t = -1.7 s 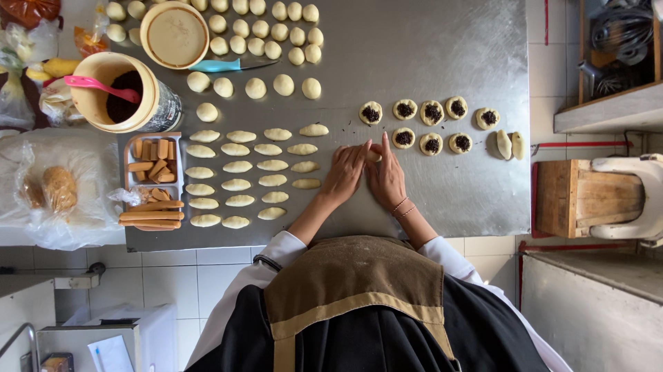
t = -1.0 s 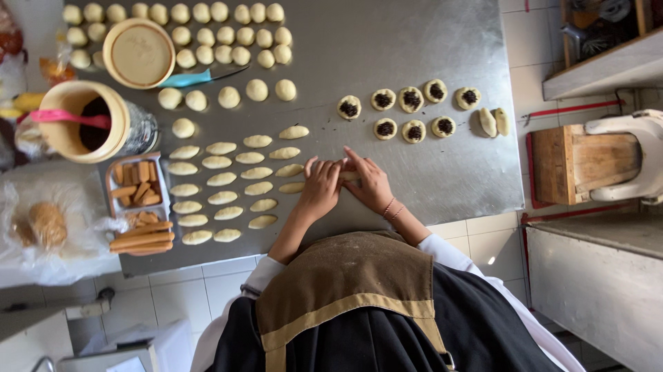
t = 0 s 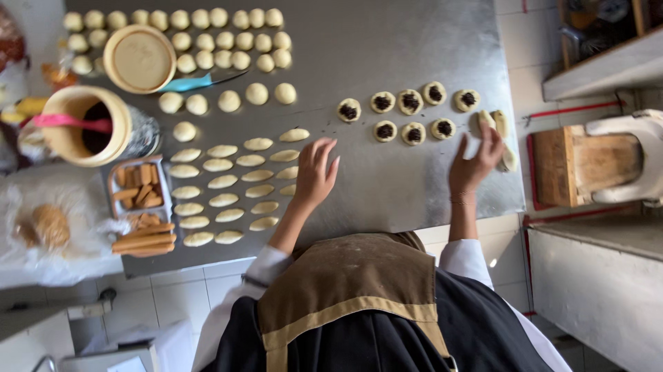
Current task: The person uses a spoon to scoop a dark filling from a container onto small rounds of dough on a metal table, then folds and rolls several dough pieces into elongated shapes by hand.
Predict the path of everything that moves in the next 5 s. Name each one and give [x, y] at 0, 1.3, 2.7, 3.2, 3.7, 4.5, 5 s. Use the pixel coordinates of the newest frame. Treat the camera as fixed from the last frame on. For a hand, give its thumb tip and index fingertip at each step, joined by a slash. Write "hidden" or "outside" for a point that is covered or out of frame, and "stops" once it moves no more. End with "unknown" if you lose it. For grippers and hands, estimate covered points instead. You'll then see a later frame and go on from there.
filled dough piece: [349, 111] [350, 113] [352, 115] [350, 114] [354, 118] [349, 129] [351, 158]
left hand: [337, 159]/[334, 141] [351, 101]/[349, 98] [349, 140]/[351, 121] [349, 136]/[352, 114] [350, 144]/[351, 125] [333, 139]/[344, 115] [333, 153]/[339, 130]
right hand: [465, 132]/[483, 118] [355, 113]/[359, 106] [354, 141]/[356, 118] [354, 141]/[357, 118] [353, 147]/[355, 125] [351, 144]/[363, 105] [346, 163]/[348, 139]

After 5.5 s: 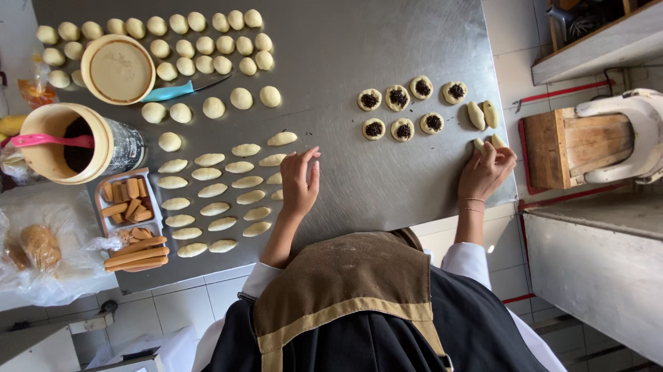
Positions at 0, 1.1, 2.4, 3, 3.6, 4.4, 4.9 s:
filled dough piece: [480, 146] [487, 159] stops
filled dough piece: [373, 129] [380, 131] [378, 133] [381, 137] [378, 136] [377, 137] [374, 160]
left hand: [316, 163]/[317, 148] [375, 131]/[378, 119] [372, 126]/[374, 123] [371, 159]/[374, 143] [373, 162]/[378, 141] [368, 141]/[377, 114] [365, 170]/[372, 145]
right hand: [478, 152]/[485, 145] [382, 128]/[388, 123] [381, 131]/[388, 127] [380, 161]/[382, 141] [381, 164]/[386, 141] [378, 149]/[390, 122] [370, 172]/[389, 137]

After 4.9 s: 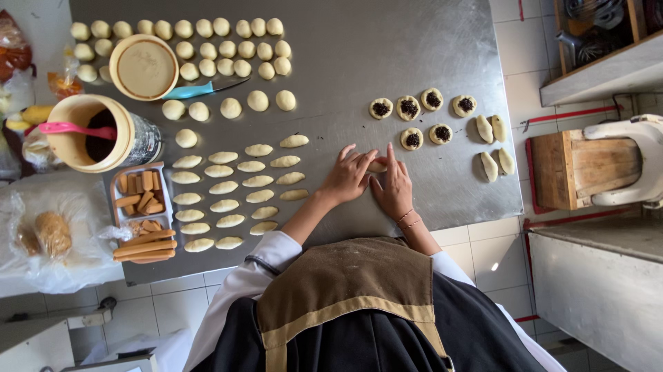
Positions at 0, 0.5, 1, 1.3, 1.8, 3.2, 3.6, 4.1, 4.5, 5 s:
filled dough piece: [377, 165] [406, 171] [510, 185] [512, 187] [517, 190] stops
left hand: [368, 175]/[376, 151] [349, 174]/[349, 153] [350, 173]/[348, 155] [359, 170]/[360, 156] [376, 100]/[379, 90] [376, 116]/[377, 111] [370, 136]/[372, 123] [374, 127]/[376, 106] [368, 138]/[372, 121] [369, 136]/[374, 115]
right hand: [373, 178]/[393, 144] [405, 177]/[407, 168] [503, 186]/[514, 176] [487, 171]/[499, 166] [388, 103]/[383, 93] [385, 117]/[386, 115] [376, 140]/[377, 122] [378, 130]/[385, 109] [375, 143]/[377, 122] [379, 137]/[383, 116]

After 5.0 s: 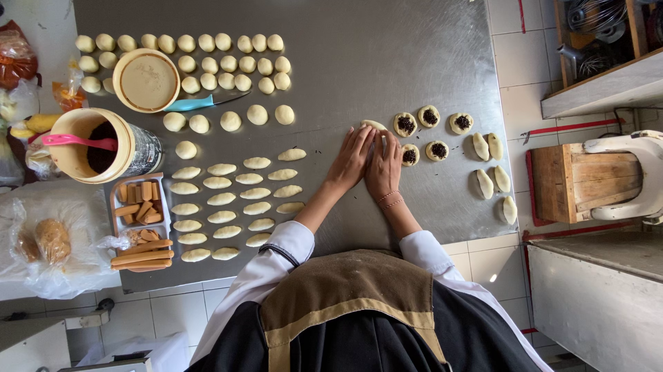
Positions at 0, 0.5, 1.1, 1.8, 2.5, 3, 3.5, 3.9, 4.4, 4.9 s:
filled dough piece: [373, 126] [372, 133] [372, 133] [381, 164] [496, 211] stops
left hand: [367, 151]/[371, 130] [364, 157]/[368, 139] [361, 136]/[371, 107] [349, 154]/[346, 135] [389, 159]/[389, 147] [406, 139]/[403, 135] [396, 140]/[402, 135] [403, 162]/[406, 152] [400, 165]/[404, 155] [401, 174]/[401, 156]
right hand: [376, 152]/[381, 132] [368, 159]/[372, 137] [377, 150]/[389, 114] [375, 166]/[379, 148] [463, 184]/[477, 177] [415, 143]/[414, 138] [415, 139]/[419, 139] [416, 162]/[417, 156] [410, 168]/[410, 158] [410, 179]/[413, 162]

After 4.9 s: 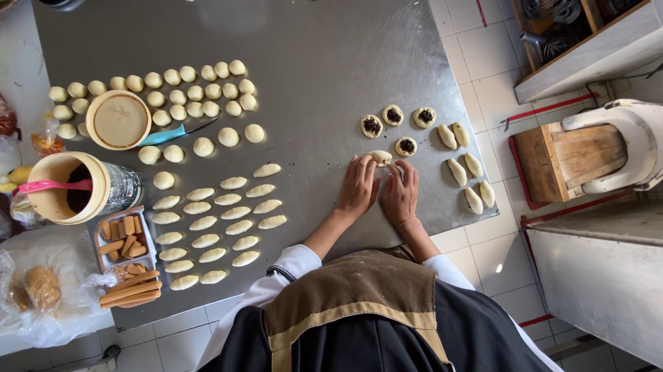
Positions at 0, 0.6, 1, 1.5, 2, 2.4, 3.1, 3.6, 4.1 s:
filled dough piece: [379, 158] [381, 157] [380, 156] [377, 156] [376, 168] [368, 185] [426, 140] [435, 142] [435, 142]
left hand: [377, 177]/[375, 160] [374, 183]/[378, 164] [375, 179]/[379, 159] [374, 174]/[376, 160] [371, 173]/[379, 154] [359, 188]/[365, 171] [379, 162]/[380, 145] [405, 140]/[406, 138] [408, 144]/[409, 141]
right hand: [387, 180]/[387, 164] [382, 183]/[382, 163] [382, 182]/[384, 161] [382, 180]/[382, 163] [380, 181]/[390, 152] [366, 187]/[374, 164] [428, 143]/[435, 135] [415, 144]/[418, 143] [412, 148]/[415, 141]

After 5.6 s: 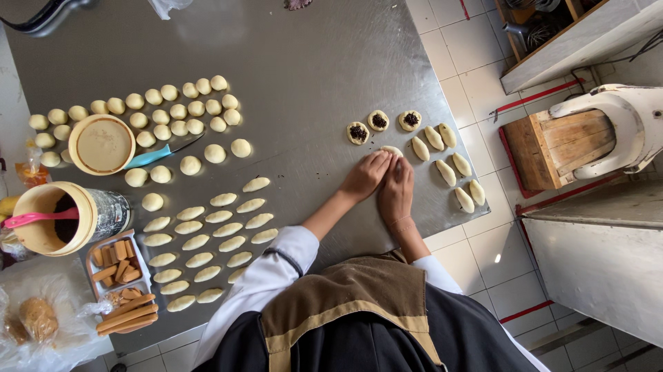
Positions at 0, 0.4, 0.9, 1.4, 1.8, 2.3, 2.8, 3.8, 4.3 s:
filled dough piece: [391, 152] [393, 154] [390, 155] [392, 148] [387, 158] [370, 177] [427, 177] [438, 180] [438, 180]
left hand: [386, 166]/[392, 156] [384, 172]/[390, 156] [381, 175]/[388, 158] [381, 170]/[387, 154] [353, 178]/[352, 162] [346, 185]/[343, 168] [339, 183]/[336, 168] [366, 123]/[365, 121] [364, 133]/[366, 125]
right hand: [390, 173]/[395, 155] [384, 179]/[392, 159] [381, 181]/[391, 161] [387, 177]/[393, 159] [385, 167]/[404, 133] [366, 185]/[380, 152] [423, 174]/[443, 157] [375, 137]/[376, 132] [372, 135]/[374, 128]

